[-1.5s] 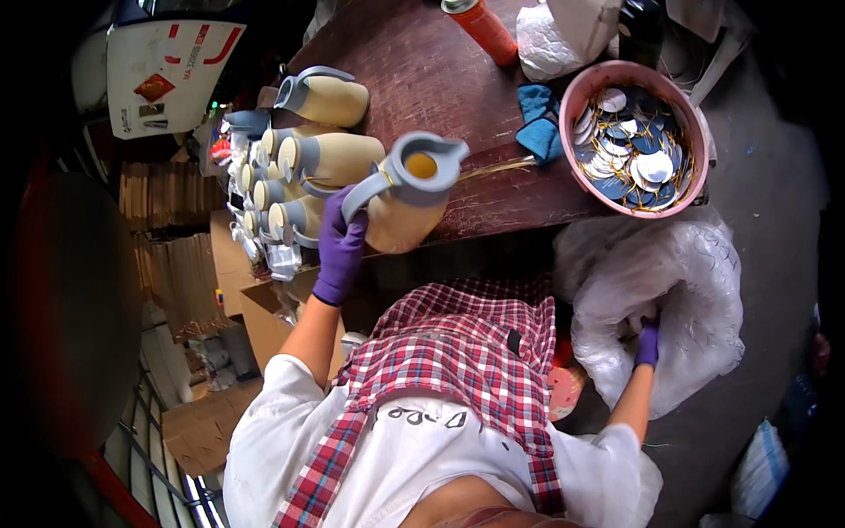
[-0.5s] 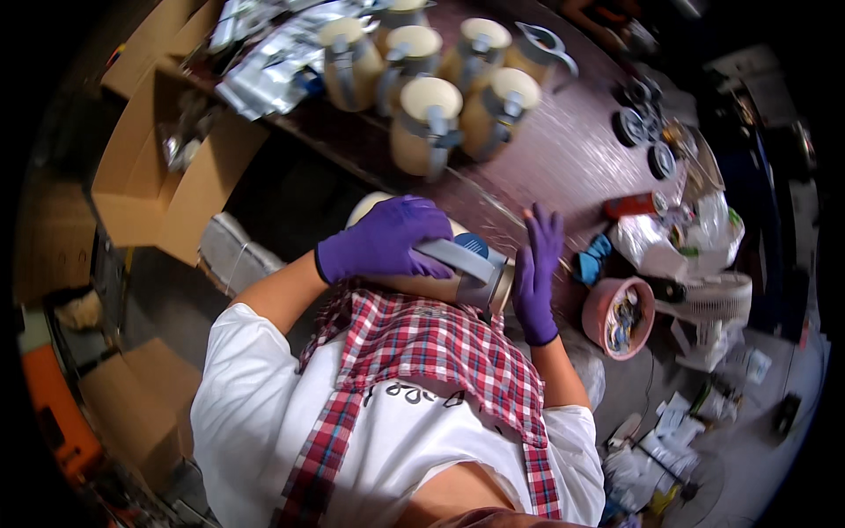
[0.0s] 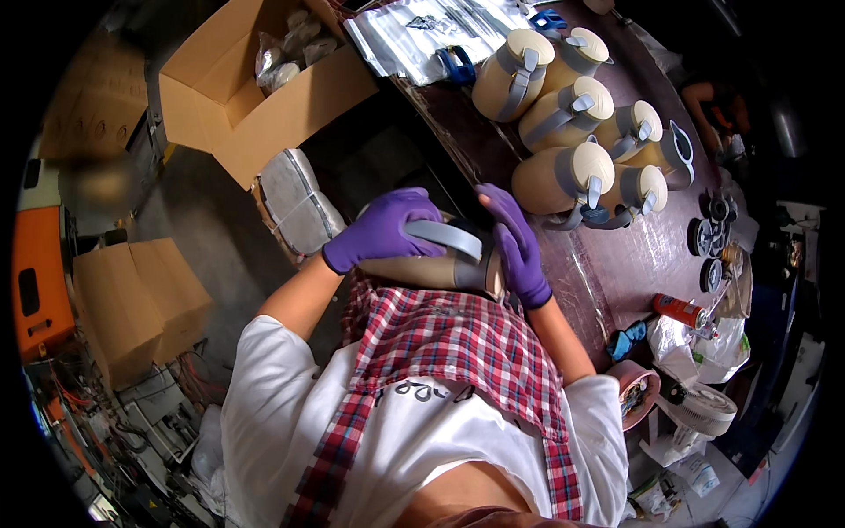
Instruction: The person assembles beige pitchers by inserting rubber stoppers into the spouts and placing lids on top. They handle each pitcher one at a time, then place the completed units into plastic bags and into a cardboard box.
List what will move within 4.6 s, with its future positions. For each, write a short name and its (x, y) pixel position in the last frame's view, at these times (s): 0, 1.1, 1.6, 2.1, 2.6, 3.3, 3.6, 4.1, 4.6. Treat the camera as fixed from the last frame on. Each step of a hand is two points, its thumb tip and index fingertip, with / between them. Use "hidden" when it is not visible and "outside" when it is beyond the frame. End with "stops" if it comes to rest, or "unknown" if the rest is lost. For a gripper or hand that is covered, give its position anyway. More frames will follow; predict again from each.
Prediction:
beige pitcher with gray handle: (429, 257) (487, 131) (518, 130) (508, 137) stops
round cream pitcher lid: (495, 273) (576, 144) (538, 114) stops
left hand: (438, 255)/(432, 228) (449, 138)/(458, 133) (456, 150)/(480, 128) (383, 53)/(382, 56) (369, 47)/(370, 51) (389, 57)/(392, 59) (382, 56)/(385, 58) (382, 35)/(386, 27) (417, 42)/(426, 38)
right hand: (502, 227)/(491, 195) (562, 119)/(570, 111) (369, 49)/(367, 39) (397, 48)/(403, 52) (379, 52)/(386, 55) (397, 53)/(407, 56) (415, 38)/(416, 47) (431, 36)/(428, 44) (453, 28)/(455, 31)

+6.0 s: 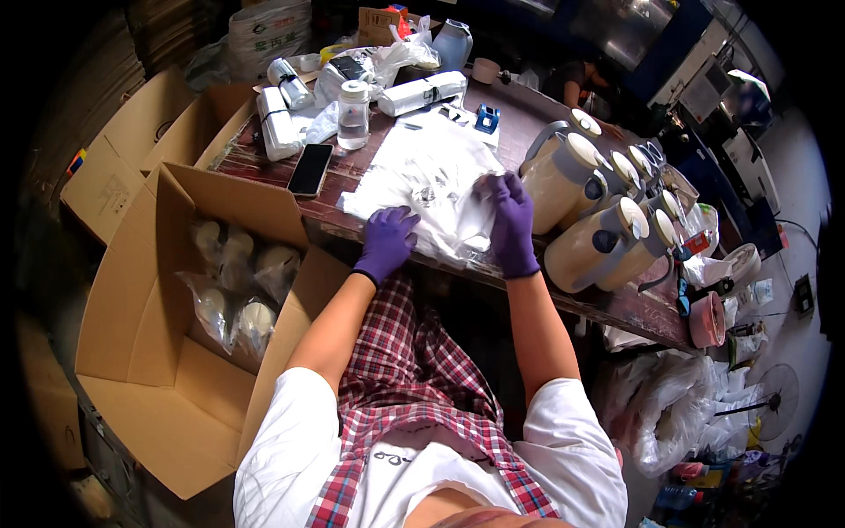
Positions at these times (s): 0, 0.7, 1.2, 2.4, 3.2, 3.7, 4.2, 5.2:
clear plastic bag: (429, 182) (407, 221) (416, 189) (604, 244) (538, 193) (572, 200) (534, 195) (582, 241)
clear plastic bag: hidden hidden (388, 265) (444, 253) stops
left hand: (413, 234)/(413, 217) (421, 269)/(426, 256) (352, 182)/(355, 159) (624, 188)/(622, 192) (556, 224)/(561, 227) (551, 213)/(553, 214) (521, 218)/(525, 201) (534, 303)/(541, 269)
right hand: (493, 175)/(484, 182) (442, 271)/(447, 261) (455, 261)/(460, 244) (669, 248)/(666, 246) (592, 269)/(593, 268) (600, 289)/(609, 283) (634, 270)/(635, 260) (579, 285)/(579, 280)

